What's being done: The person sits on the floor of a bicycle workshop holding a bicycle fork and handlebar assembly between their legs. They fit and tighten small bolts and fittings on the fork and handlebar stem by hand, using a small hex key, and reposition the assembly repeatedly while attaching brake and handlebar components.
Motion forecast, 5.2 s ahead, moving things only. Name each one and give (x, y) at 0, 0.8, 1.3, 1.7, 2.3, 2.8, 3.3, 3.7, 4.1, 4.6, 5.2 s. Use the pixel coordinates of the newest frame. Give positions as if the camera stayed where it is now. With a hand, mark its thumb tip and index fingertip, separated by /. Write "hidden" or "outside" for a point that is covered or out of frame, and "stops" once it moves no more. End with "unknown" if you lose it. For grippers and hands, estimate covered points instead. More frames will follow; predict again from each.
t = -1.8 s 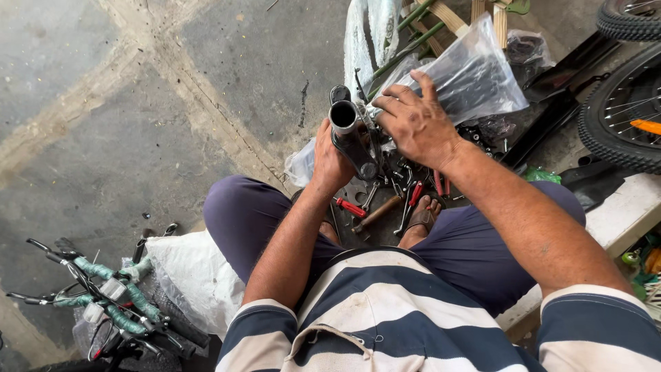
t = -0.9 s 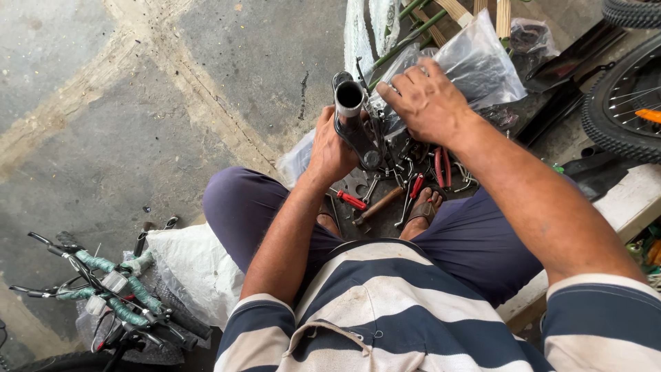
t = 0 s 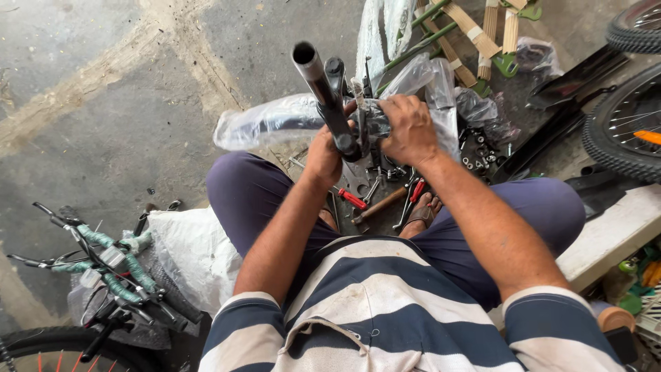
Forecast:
black bicycle suspension fork: (333, 105) (312, 115) (310, 121) (337, 123) (326, 138) (323, 133) (330, 118) (330, 114) (337, 116) (343, 121) (340, 122)
black mudguard in clear plastic wrap: (356, 116) (338, 123) (349, 127) (357, 132) (371, 132) (365, 122) (362, 123) (362, 129) (360, 126) (345, 124) (355, 126)
small silver wrench: hidden hidden hidden hidden hidden hidden hidden (423, 153) (403, 114) (390, 94) (388, 99)
left hand: (350, 125)/(354, 105) (321, 133)/(339, 120) (289, 135)/(337, 122) (335, 148)/(358, 125) (333, 158)/(353, 137) (328, 149)/(351, 134) (328, 141)/(354, 129) (330, 143)/(355, 130) (335, 145)/(358, 131) stops
right hand: (391, 134)/(383, 102) (353, 127)/(355, 116) (359, 128)/(366, 122) (390, 180)/(396, 175) (346, 210)/(345, 202) (375, 225)/(374, 218) (379, 218)/(379, 211) (414, 173)/(410, 155) (392, 115)/(400, 91) (382, 84)/(382, 73) (389, 78)/(388, 68)

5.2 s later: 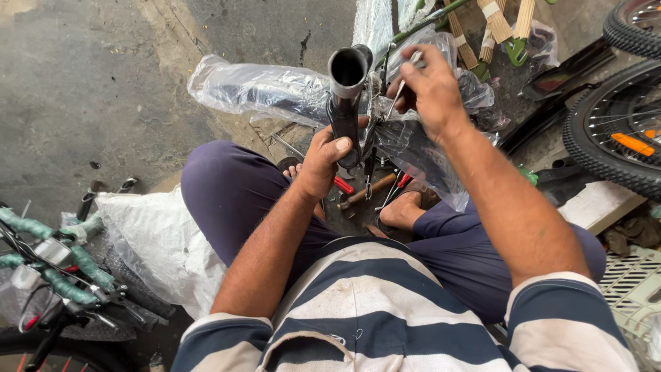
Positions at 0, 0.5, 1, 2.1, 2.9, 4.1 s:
small silver wrench: (403, 86) (421, 77) (400, 87) (412, 90) (404, 147) (399, 143)
right hand: (408, 61)/(407, 48) (423, 50)/(422, 36) (403, 63)/(401, 54) (415, 71)/(416, 53) (393, 149)/(405, 133) (388, 133)/(389, 127)

